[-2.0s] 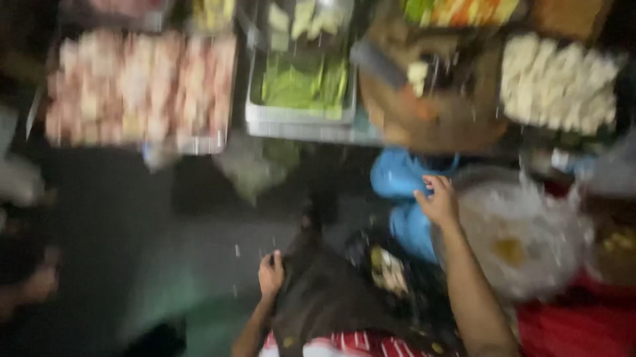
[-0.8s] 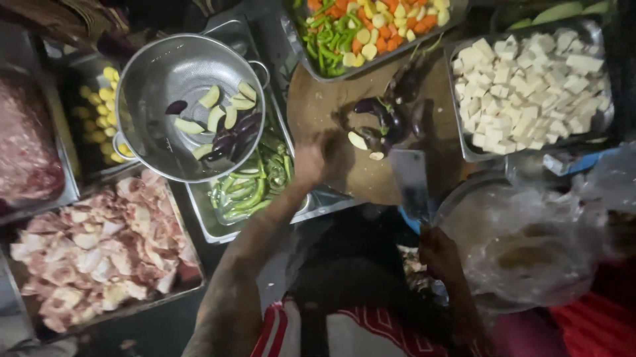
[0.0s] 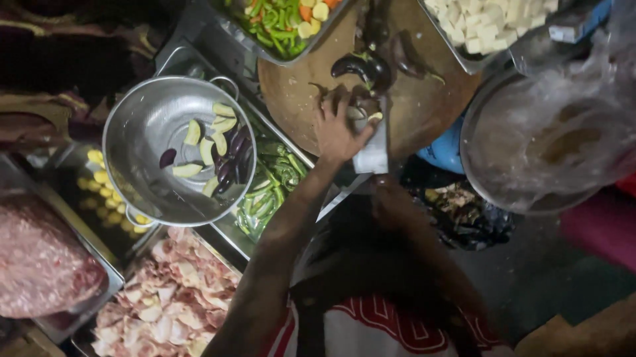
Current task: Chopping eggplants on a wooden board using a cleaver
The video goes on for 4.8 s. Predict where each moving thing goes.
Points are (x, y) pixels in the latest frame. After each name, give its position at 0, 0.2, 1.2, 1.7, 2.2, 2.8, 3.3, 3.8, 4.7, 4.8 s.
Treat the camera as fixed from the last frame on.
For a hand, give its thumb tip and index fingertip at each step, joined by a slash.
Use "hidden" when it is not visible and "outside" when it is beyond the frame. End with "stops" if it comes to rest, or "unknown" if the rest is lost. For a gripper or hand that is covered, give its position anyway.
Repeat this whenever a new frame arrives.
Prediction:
cleaver with orange handle: (373, 149) (356, 160) (547, 298) (570, 286) (434, 268) (361, 120) (350, 119) (374, 111) (369, 132) (367, 136)
curved dark eggplant: (352, 66) (352, 66) (352, 66) (355, 67) (359, 67) (339, 130) (342, 132) (334, 120) stops
bunch of eggplant trimmings: (362, 109) (353, 121) (571, 261) hidden hidden hidden hidden hidden hidden hidden
left hand: (378, 124)/(351, 93) (368, 137)/(344, 107) (594, 283)/(597, 245) (422, 211)/(420, 183) (353, 73)/(342, 38) (347, 140)/(328, 131) (350, 138)/(333, 127) (323, 126)/(316, 117) (298, 106)/(316, 105) (299, 105)/(317, 104)
right hand: (374, 185)/(378, 191) (353, 191)/(358, 202) (500, 311)/(502, 312) (506, 292)/(513, 293) (451, 236)/(452, 243) (400, 154)/(407, 149) (377, 140)/(385, 133) (408, 131)/(414, 127) (415, 155)/(421, 151) (414, 158)/(420, 153)

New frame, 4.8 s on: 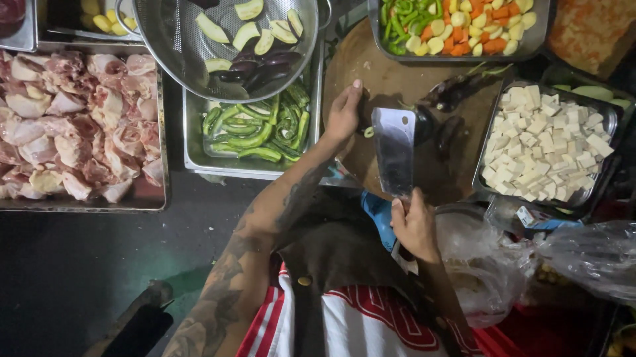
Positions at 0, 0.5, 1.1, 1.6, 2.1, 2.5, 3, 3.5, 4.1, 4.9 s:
cleaver with orange handle: (395, 157) (392, 154) (386, 150) (384, 149) (376, 132) (367, 118) (381, 152) (392, 164) (392, 154) (385, 161)
curved dark eggplant: (363, 117) (364, 125) (369, 137) (361, 145) (359, 137) (353, 132) (350, 105) (354, 107) (354, 114) (310, 98)
left hand: (359, 84)/(368, 98) (353, 95)/(366, 106) (357, 110)/(359, 124) (363, 157)/(363, 142) (363, 148)/(362, 136) (364, 142)/(358, 127) (357, 119)/(347, 102) (360, 122)/(353, 99) (350, 119)/(348, 110) (315, 109)/(308, 91)
right hand: (394, 203)/(400, 203) (392, 197)/(403, 191) (385, 191)/(394, 186) (385, 187)/(392, 186) (374, 169)/(379, 165) (360, 160)/(369, 156) (380, 185)/(386, 187) (383, 196)/(389, 197) (393, 191)/(402, 183) (380, 196)/(385, 186)

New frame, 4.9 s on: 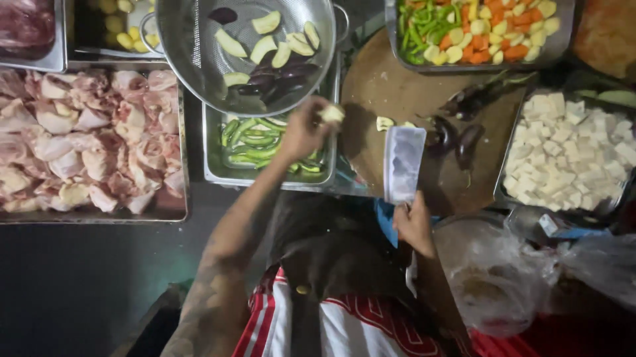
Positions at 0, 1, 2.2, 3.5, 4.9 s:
cleaver with orange handle: (402, 169) (376, 168) (383, 149) (391, 155) (414, 154)
curved glossy purple eggplant: (444, 136) (444, 136) (444, 136) (457, 110) (344, 115)
left hand: (332, 122)/(325, 105) (422, 119)/(421, 119) (364, 120)/(361, 109) (440, 112)/(451, 87) (344, 87)/(346, 83)
right hand: (399, 204)/(403, 194) (376, 187)/(377, 177) (388, 187)/(397, 176) (396, 175)/(398, 172) (411, 187)/(412, 183)

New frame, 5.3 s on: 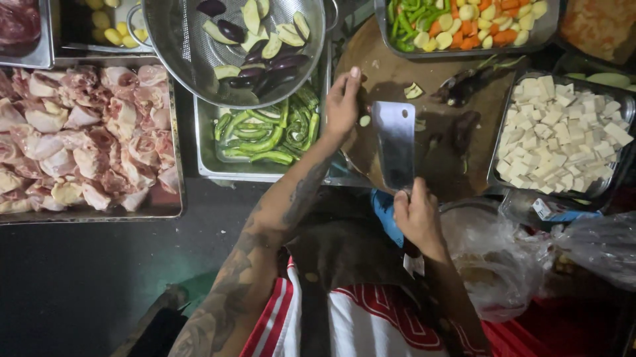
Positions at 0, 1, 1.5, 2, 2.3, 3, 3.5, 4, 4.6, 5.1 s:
cleaver with orange handle: (396, 149) (384, 151) (386, 148) (387, 138) (380, 126) (434, 149) (399, 155) (399, 150) (409, 138) (395, 117)
curved glossy purple eggplant: (362, 107) (366, 137) (373, 146) (370, 139) (368, 135) (365, 119) (363, 113) (374, 128) (374, 108) (371, 115)
left hand: (355, 68)/(363, 76) (356, 100)/(363, 109) (353, 114)/(356, 126) (373, 151)/(370, 137) (371, 143)/(367, 134) (347, 95)/(350, 83) (355, 101)/(355, 89) (371, 128)/(377, 108) (376, 107)/(371, 97) (375, 123)/(372, 102)
right hand: (404, 194)/(409, 191) (394, 195)/(400, 184) (390, 187)/(399, 176) (389, 172)/(394, 166) (381, 165)/(393, 155) (420, 187)/(421, 179) (401, 193)/(412, 183) (396, 188)/(404, 180) (413, 177)/(421, 169) (402, 153)/(409, 143)

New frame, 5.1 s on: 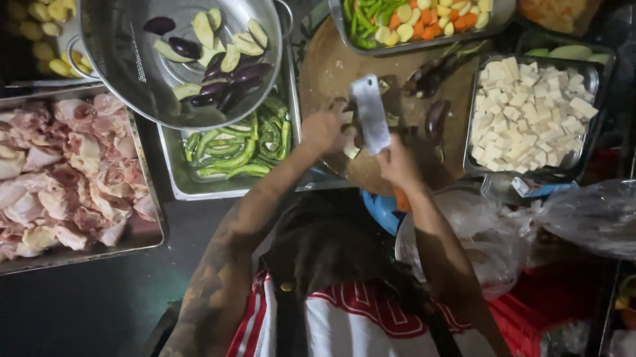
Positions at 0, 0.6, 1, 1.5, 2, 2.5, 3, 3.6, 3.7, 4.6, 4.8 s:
cleaver with orange handle: (372, 119) (394, 161) (364, 119) (374, 134) (423, 145) (378, 150) (371, 127) (394, 149) (389, 150) (375, 148) (367, 138)
curved glossy purple eggplant: (346, 121) (258, 64) hidden hidden hidden hidden hidden hidden hidden hidden hidden
short purple eggplant: (435, 120) (435, 120) (430, 121) (433, 120) (353, 136) (350, 141) (346, 141) (350, 120) (352, 118) (353, 146) (354, 141)
left hand: (351, 130)/(346, 108) (286, 81)/(267, 51) (419, 118)/(425, 106) (448, 135)/(450, 117) (352, 149)/(353, 133) (352, 152)/(353, 138) (348, 154)/(341, 131) (329, 99)/(354, 105) (331, 99)/(356, 105) (356, 152)/(353, 137) (355, 148)/(352, 134)
right hand: (382, 155)/(388, 143) (398, 197)/(398, 186) (373, 176)/(374, 162) (383, 178)/(387, 171) (417, 185)/(419, 187) (391, 187)/(398, 174) (381, 160)/(384, 155) (406, 193)/(409, 192) (404, 195)/(407, 193) (392, 185)/(398, 173) (378, 175)/(384, 162)

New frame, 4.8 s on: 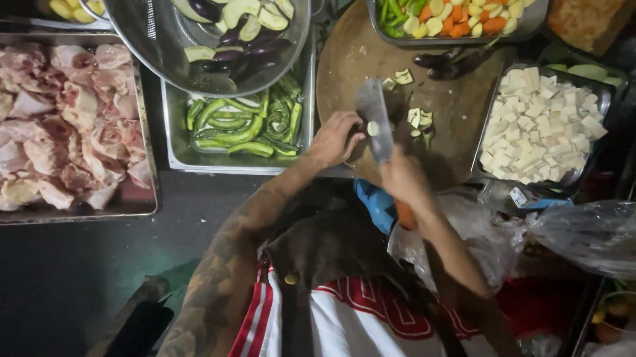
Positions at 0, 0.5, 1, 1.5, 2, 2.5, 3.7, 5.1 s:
cleaver with orange handle: (378, 127) (421, 117) (439, 162) (397, 165) (385, 158) (395, 163) (388, 117) (391, 131)
short purple eggplant: (362, 129) (361, 118) (344, 89) hidden hidden hidden hidden hidden
long purple eggplant: (450, 69) (450, 69) (450, 69) (433, 70) (423, 73) (360, 94) (349, 104) (357, 111)
left hand: (365, 135)/(363, 121) (355, 100)/(352, 97) (326, 102)/(327, 84) (424, 76)/(425, 62) (426, 88)/(424, 74) (344, 97)/(350, 96) (341, 110)/(346, 95) (362, 126)/(366, 96)
right hand: (384, 166)/(391, 153) (406, 167)/(408, 168) (425, 202)/(424, 205) (412, 203)/(412, 195) (392, 192)/(390, 192) (397, 193)/(395, 203) (403, 155)/(408, 147) (394, 167)/(395, 164)

